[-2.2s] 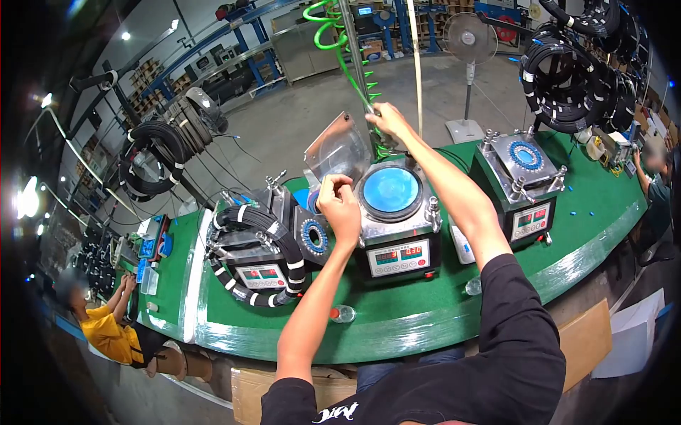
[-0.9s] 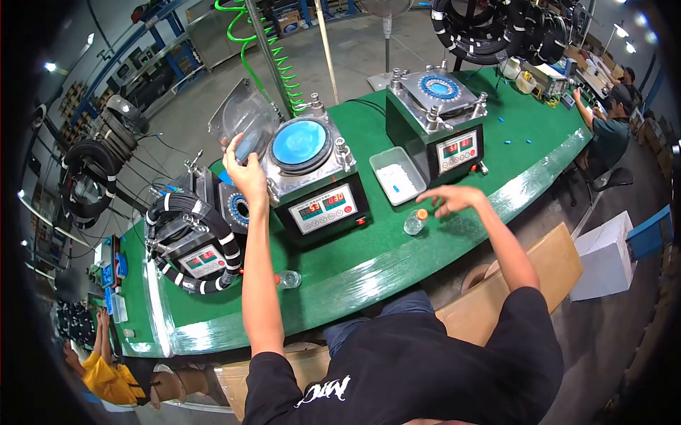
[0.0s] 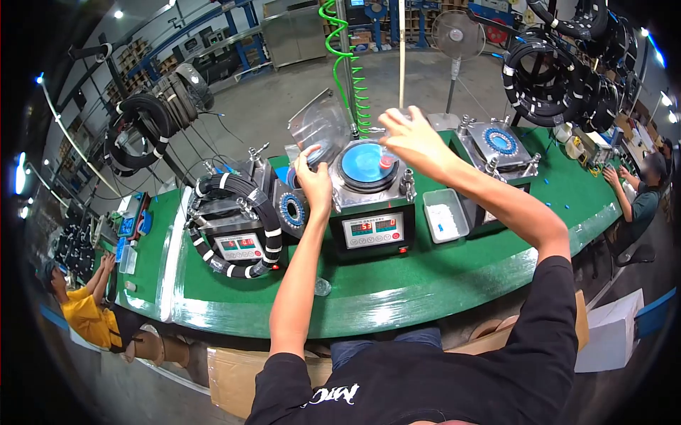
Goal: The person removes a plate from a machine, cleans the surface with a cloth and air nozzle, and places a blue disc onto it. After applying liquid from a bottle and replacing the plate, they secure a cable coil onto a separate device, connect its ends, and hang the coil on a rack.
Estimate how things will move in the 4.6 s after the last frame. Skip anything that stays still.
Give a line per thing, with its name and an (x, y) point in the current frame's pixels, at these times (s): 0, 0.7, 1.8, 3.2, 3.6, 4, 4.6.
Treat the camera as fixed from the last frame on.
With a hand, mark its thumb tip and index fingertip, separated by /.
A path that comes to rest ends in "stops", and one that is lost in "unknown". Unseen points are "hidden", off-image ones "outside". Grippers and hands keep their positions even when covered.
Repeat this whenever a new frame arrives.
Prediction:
square metal plate with green connector ring: (320, 127) (319, 131) (322, 128) (357, 139) (359, 133) (364, 148) (363, 159)
small clear bottle with orange cap: (389, 152) (381, 128) (465, 197) hidden (453, 261) stops
left hand: (322, 165)/(317, 149) (321, 166)/(317, 151) (318, 166)/(313, 149) (322, 163)/(342, 137) (337, 159)/(312, 124) (337, 157)/(325, 138) (336, 168)/(318, 146)
right hand: (399, 151)/(386, 140) (382, 140)/(379, 135) (459, 210)/(467, 188) (372, 136)/(384, 133) (387, 136)/(390, 116) (393, 146)/(396, 130) (390, 155)/(392, 142)

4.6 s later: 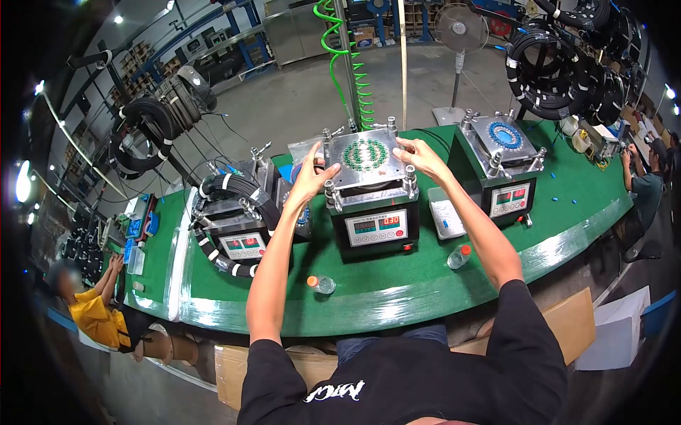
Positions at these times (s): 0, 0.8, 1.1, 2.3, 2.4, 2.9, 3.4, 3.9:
left hand: (337, 166)/(319, 145) (356, 194)/(343, 164) (342, 159)/(339, 143) (347, 182)/(349, 162) (351, 193)/(350, 165) (353, 196)/(347, 168) (222, 200)/(218, 187) (175, 219)/(180, 215)
right hand: (392, 151)/(394, 139) (388, 187)/(394, 161) (388, 154)/(386, 138) (386, 187)/(379, 156) (389, 192)/(381, 158) (384, 191)/(386, 165) (379, 188)/(376, 153) (294, 181)/(293, 172)

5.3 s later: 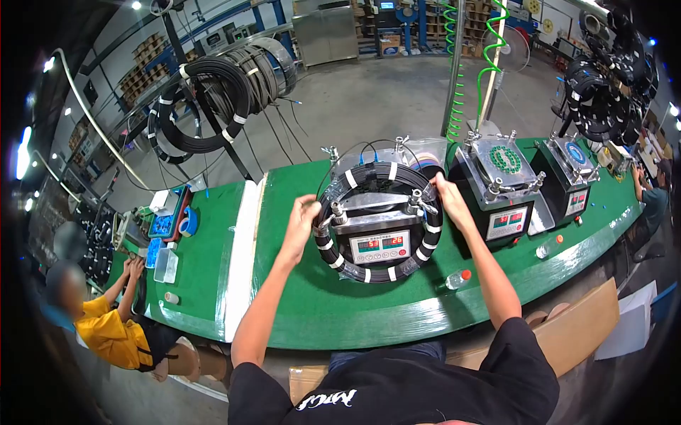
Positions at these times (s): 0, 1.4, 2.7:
left hand: (317, 204)/(316, 200) (332, 153)/(345, 162) (322, 234)/(316, 228)
right hand: (437, 178)/(426, 189) (424, 138)/(401, 157) (432, 223)/(439, 212)

